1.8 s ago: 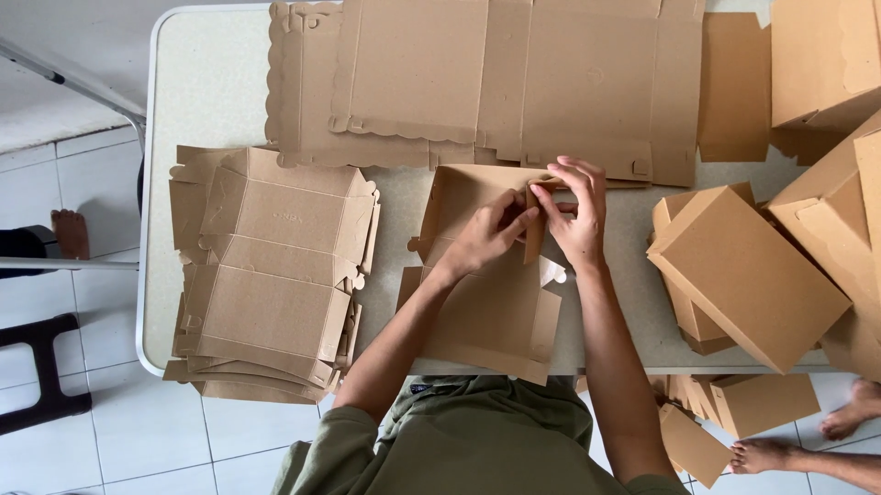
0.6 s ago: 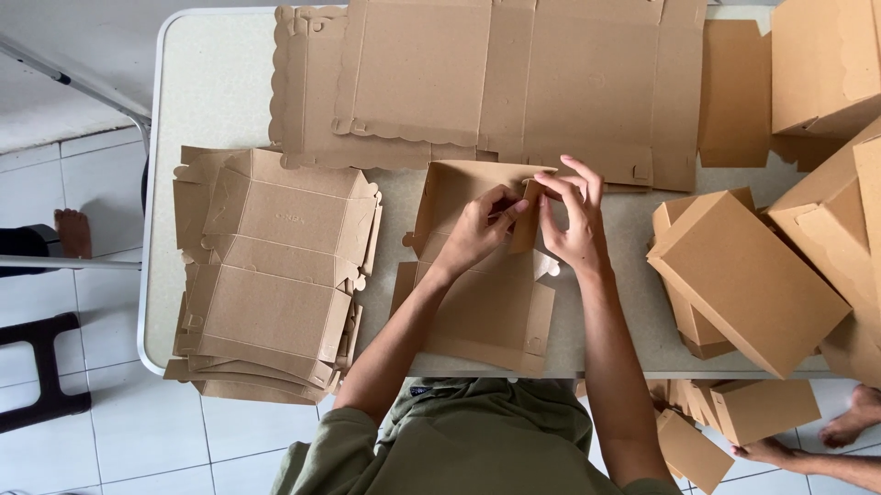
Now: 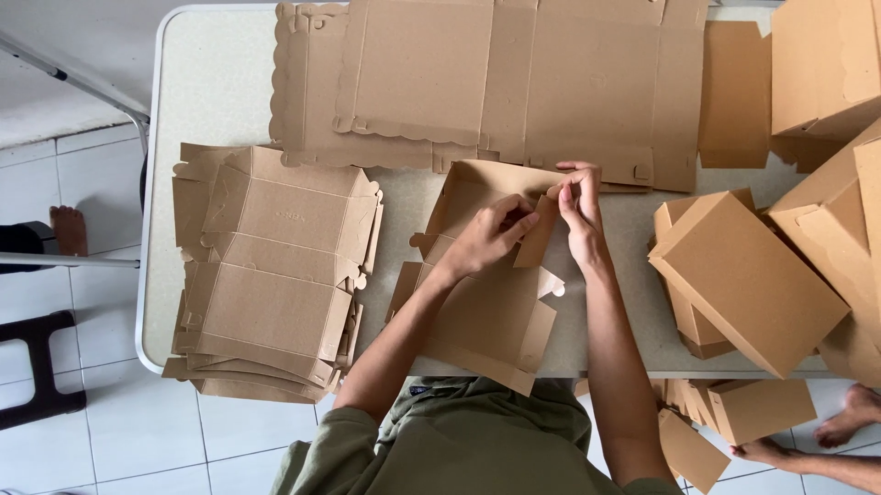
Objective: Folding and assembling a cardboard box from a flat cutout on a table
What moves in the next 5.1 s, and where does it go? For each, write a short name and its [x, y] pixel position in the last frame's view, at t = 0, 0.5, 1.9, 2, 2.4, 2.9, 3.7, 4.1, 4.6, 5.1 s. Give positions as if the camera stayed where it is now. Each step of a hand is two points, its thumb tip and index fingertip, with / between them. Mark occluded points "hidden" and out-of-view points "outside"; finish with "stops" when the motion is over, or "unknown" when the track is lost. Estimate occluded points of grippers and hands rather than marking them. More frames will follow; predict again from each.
brown cardboard box with hinged lid: [482, 272] [480, 266] [473, 249] [473, 249] [474, 248] [471, 251] [468, 252] [468, 245] [465, 240] [470, 236]
left hand: [534, 218]/[532, 219] [527, 207]/[528, 210] [520, 192]/[517, 203] [520, 191]/[517, 202] [522, 197]/[520, 206] [522, 200]/[519, 208] [536, 216]/[534, 197] [550, 217]/[540, 196] [554, 222]/[555, 210] [553, 220]/[562, 211]
right hand: [567, 187]/[561, 189] [530, 209]/[553, 174] [566, 194]/[567, 192] [559, 195]/[555, 197] [550, 198]/[541, 196] [559, 201]/[543, 195] [541, 217]/[553, 192] [540, 216]/[556, 198] [560, 207]/[535, 183] [548, 218]/[557, 178]

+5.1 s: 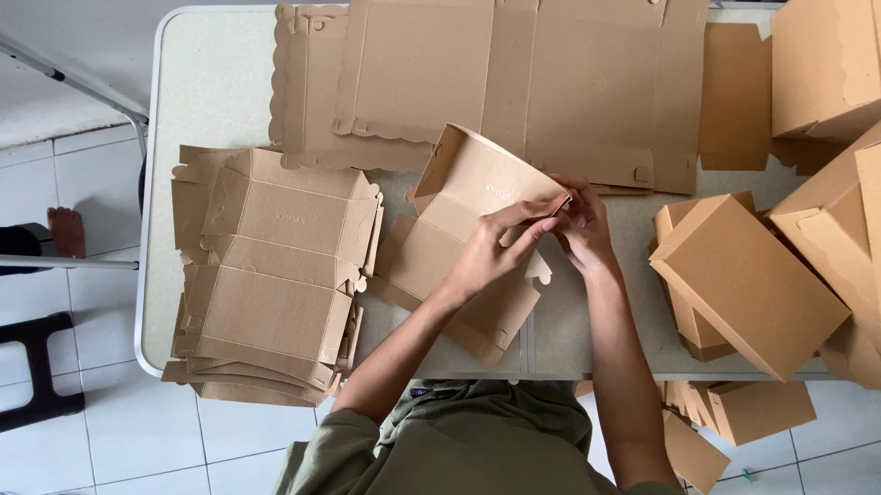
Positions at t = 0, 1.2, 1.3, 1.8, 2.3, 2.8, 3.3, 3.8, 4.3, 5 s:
brown cardboard box with hinged lid: [472, 238] [511, 233] [511, 232] [505, 188] [509, 205] [526, 193] [521, 191] [519, 190] [523, 181] [491, 161]
left hand: [556, 223]/[565, 214] [442, 170]/[450, 139] [465, 169]/[459, 136] [453, 161]/[446, 133] [453, 139]/[471, 124] [484, 182]/[477, 197] [472, 174]/[467, 177] [471, 171]/[465, 177] [480, 167]/[451, 160] [537, 223]/[543, 173]
right hand: [549, 220]/[558, 180] [583, 245]/[612, 171] [600, 236]/[612, 170] [660, 178]/[590, 142] [559, 208]/[566, 187] [581, 181]/[596, 194] [559, 191]/[570, 194] [566, 190]/[574, 194] [567, 182]/[578, 190] [527, 224]/[531, 168]

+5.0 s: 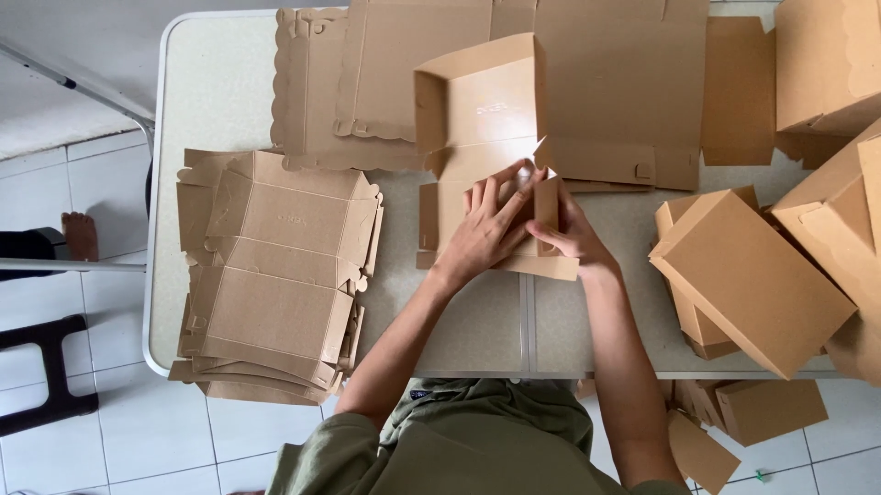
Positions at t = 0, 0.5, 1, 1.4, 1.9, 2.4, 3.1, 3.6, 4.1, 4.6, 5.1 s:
brown cardboard box with hinged lid: [489, 161] [481, 174] [485, 177] [486, 177] [476, 161] [466, 154] [483, 150] [476, 147] [486, 151] [487, 183] [480, 184]
left hand: [536, 222]/[540, 173] [540, 207]/[522, 192] [538, 214]/[539, 196] [571, 264]/[560, 246] [544, 234]/[551, 225] [531, 227]/[525, 209] [442, 254]/[421, 243] [436, 236]/[416, 216] [463, 247]/[466, 239] [514, 295]/[519, 288] [498, 276]/[492, 271]
right hand: [525, 224]/[529, 168] [535, 198]/[521, 176] [549, 192]/[529, 188] [552, 189]/[546, 160] [560, 185]/[558, 197] [545, 193]/[543, 170] [573, 181]/[591, 152] [565, 191]/[561, 187] [588, 182]/[575, 191] [607, 179]/[589, 186] [573, 188]/[614, 139]

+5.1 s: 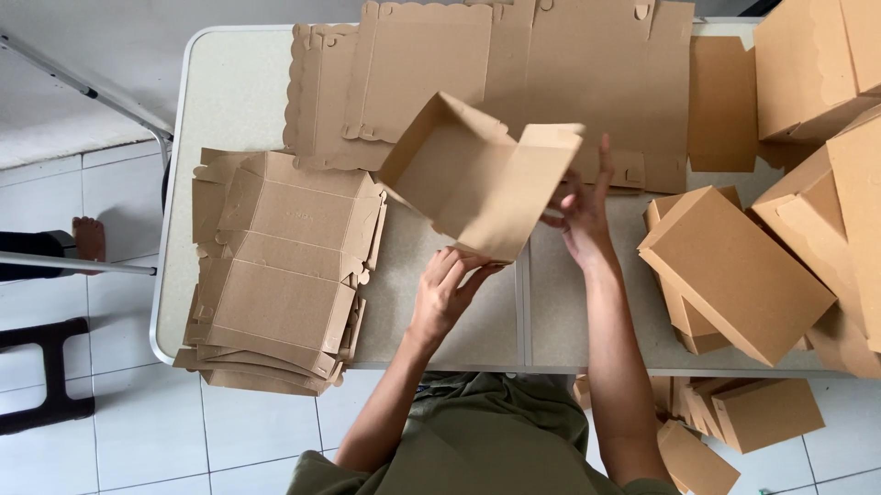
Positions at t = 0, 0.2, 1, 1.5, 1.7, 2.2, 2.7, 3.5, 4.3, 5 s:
brown cardboard box with hinged lid: [479, 182] [473, 177] [479, 175] [479, 172] [478, 171] [484, 210] [476, 238] [501, 245] [496, 164] [500, 148]
left hand: [495, 266]/[489, 260] [514, 262]/[520, 262] [520, 246]/[524, 231] [521, 261]/[518, 266] [545, 286]/[520, 254] [526, 303]/[537, 276] [560, 216]/[520, 175] [567, 304]/[573, 297] [493, 282]/[491, 269] [507, 240]/[504, 242]
right hand: [566, 188]/[604, 144] [539, 204]/[546, 170] [547, 216]/[540, 178] [559, 196]/[547, 168] [550, 215]/[542, 181] [580, 186]/[576, 175] [552, 230]/[552, 218] [571, 187]/[540, 173] [528, 212]/[541, 161] [519, 258]/[549, 232]

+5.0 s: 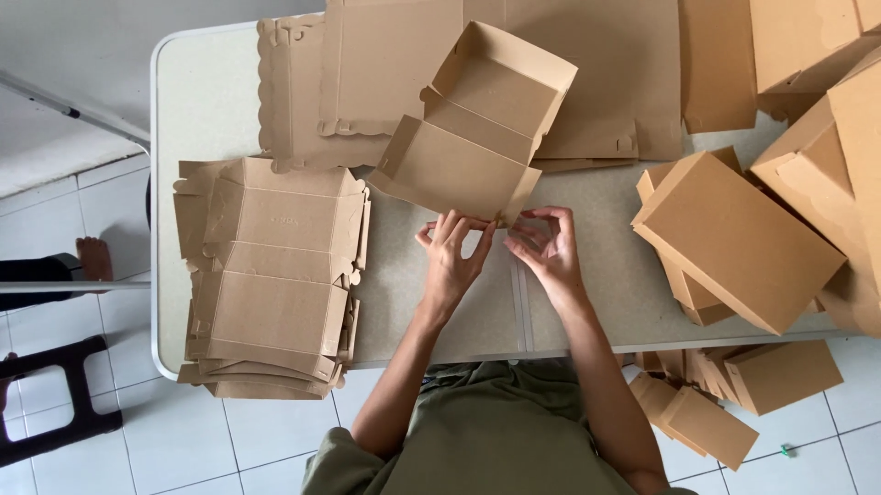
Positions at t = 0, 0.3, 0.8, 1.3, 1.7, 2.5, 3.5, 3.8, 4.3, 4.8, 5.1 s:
left hand: [492, 226]/[489, 229] [507, 223]/[504, 226] [508, 223]/[503, 223] [506, 228]/[515, 220] [504, 227]/[512, 224] [505, 222]/[510, 220] [512, 231]/[519, 231] [515, 233]/[521, 236] [504, 224]/[513, 224] stops
right hand: [509, 243]/[537, 213] [522, 223]/[542, 202] [528, 221]/[549, 200] [523, 225]/[545, 199] [520, 228]/[542, 202] [517, 224]/[526, 207] [527, 223]/[549, 206] [532, 221]/[552, 206] [521, 223]/[524, 216] stops

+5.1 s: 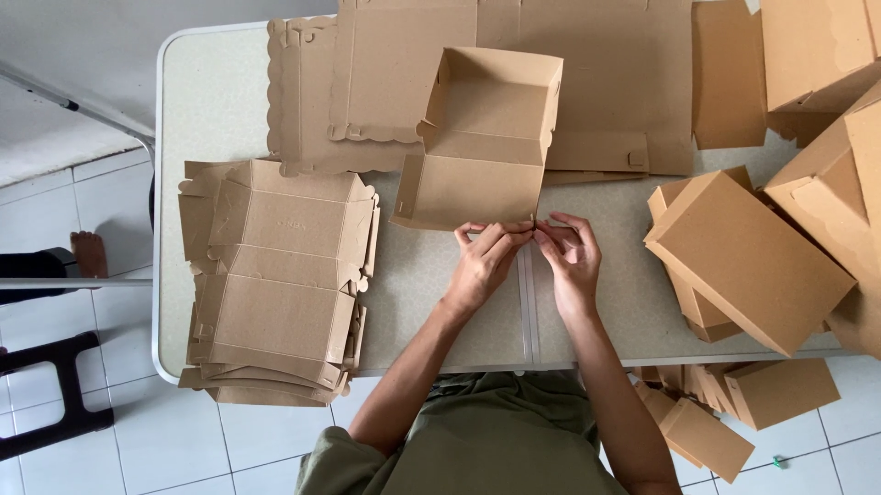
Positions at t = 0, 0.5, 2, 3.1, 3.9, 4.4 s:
brown cardboard box with hinged lid: [482, 144] [473, 149] [482, 248] [480, 265] [486, 273] [493, 267]
left hand: [523, 238]/[532, 238] [522, 236]/[527, 234] [419, 169]/[416, 166] [528, 176]/[530, 162] [518, 192]/[519, 185] [535, 196]/[528, 183]
right hand: [536, 233]/[552, 213] [531, 240]/[543, 223] [614, 183]/[557, 166] [520, 184]/[528, 185] [526, 177]/[526, 183] [536, 180]/[541, 184]

